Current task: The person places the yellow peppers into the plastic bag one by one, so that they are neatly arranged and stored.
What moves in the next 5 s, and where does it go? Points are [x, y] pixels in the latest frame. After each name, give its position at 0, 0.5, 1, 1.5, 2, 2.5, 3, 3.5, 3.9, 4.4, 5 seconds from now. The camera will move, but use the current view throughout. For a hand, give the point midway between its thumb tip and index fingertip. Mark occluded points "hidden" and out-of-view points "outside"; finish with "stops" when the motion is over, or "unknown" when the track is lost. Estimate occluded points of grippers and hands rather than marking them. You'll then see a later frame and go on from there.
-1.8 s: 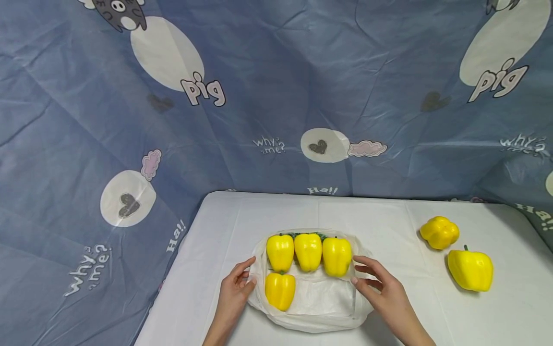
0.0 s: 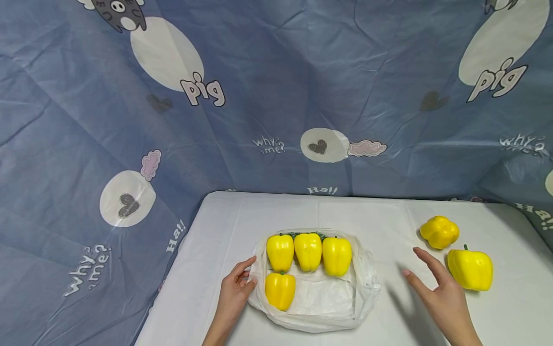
yellow bell pepper: [470, 269] [470, 269] [470, 269] [470, 269] [469, 269] [469, 269] [469, 269] [462, 269] [456, 271] [450, 271] [440, 268]
right hand: [404, 257] [430, 259] [455, 260] [469, 260] [471, 261] [469, 262] [471, 266] [466, 265] [460, 267] [455, 264] [447, 261]

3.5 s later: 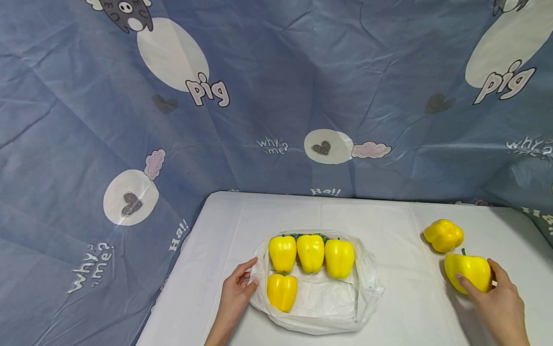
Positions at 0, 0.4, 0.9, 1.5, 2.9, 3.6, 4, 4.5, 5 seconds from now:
yellow bell pepper: [467, 273] [461, 275] [455, 275] [445, 272] [424, 270] [416, 268] [410, 268] [400, 268] [392, 269]
right hand: [471, 269] [465, 271] [460, 268] [452, 265] [430, 264] [419, 262] [413, 262] [404, 262] [395, 262]

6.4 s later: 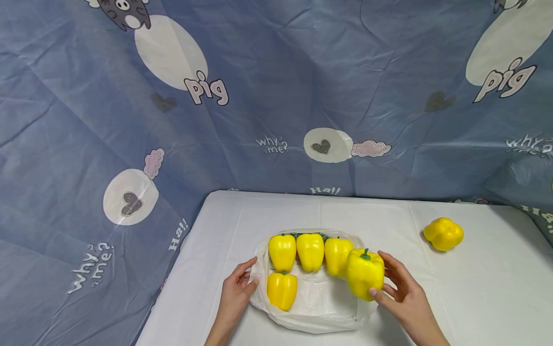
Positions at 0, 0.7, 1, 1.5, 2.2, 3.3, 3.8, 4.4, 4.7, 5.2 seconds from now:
yellow bell pepper: [365, 274] [355, 279] [350, 280] [341, 283] [330, 286] [315, 291] stops
right hand: [366, 266] [355, 272] [350, 272] [340, 275] [329, 278] [314, 283] [311, 285] [312, 284] [312, 286] [317, 281]

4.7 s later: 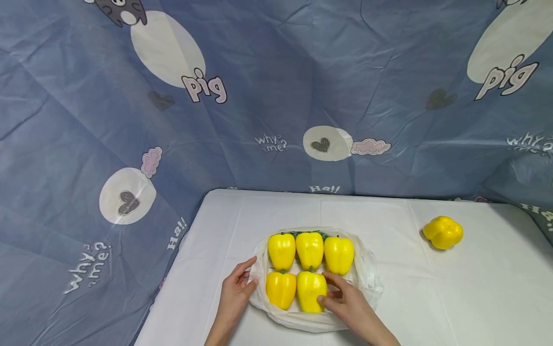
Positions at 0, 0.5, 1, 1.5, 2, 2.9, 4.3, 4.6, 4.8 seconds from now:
right hand: [311, 285] [316, 281] [322, 279] [334, 275] [347, 272] [373, 269] [415, 263] [424, 260] [430, 259]

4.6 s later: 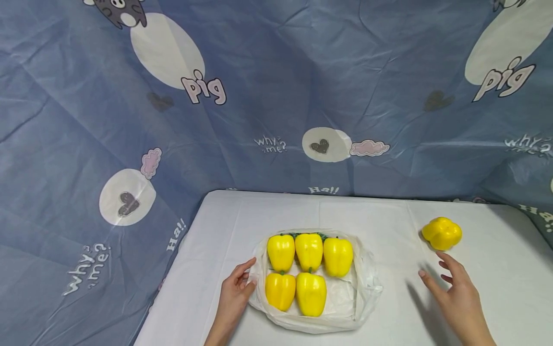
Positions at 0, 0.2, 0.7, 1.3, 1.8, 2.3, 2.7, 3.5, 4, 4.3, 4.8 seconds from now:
yellow bell pepper: [442, 234] [442, 234] [442, 234] [442, 234] [442, 234] [442, 234] [441, 234] [435, 237] [432, 239] [431, 243] [429, 248]
right hand: [423, 261] [428, 260] [441, 253] [450, 242] [453, 236] [455, 227] [449, 226] [440, 231] [434, 237] [433, 241] [432, 247]

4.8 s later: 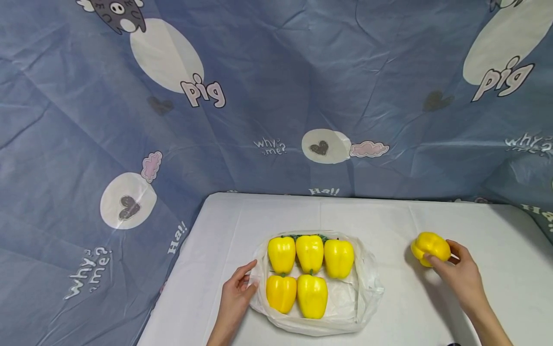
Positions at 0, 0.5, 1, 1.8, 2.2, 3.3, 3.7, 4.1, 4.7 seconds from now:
yellow bell pepper: [430, 249] [426, 258] [422, 261] [414, 263] [409, 265] [396, 272] [394, 275] [391, 276] [383, 279]
right hand: [433, 247] [429, 255] [426, 257] [416, 260] [411, 261] [396, 269] [391, 271] [387, 273] [378, 278]

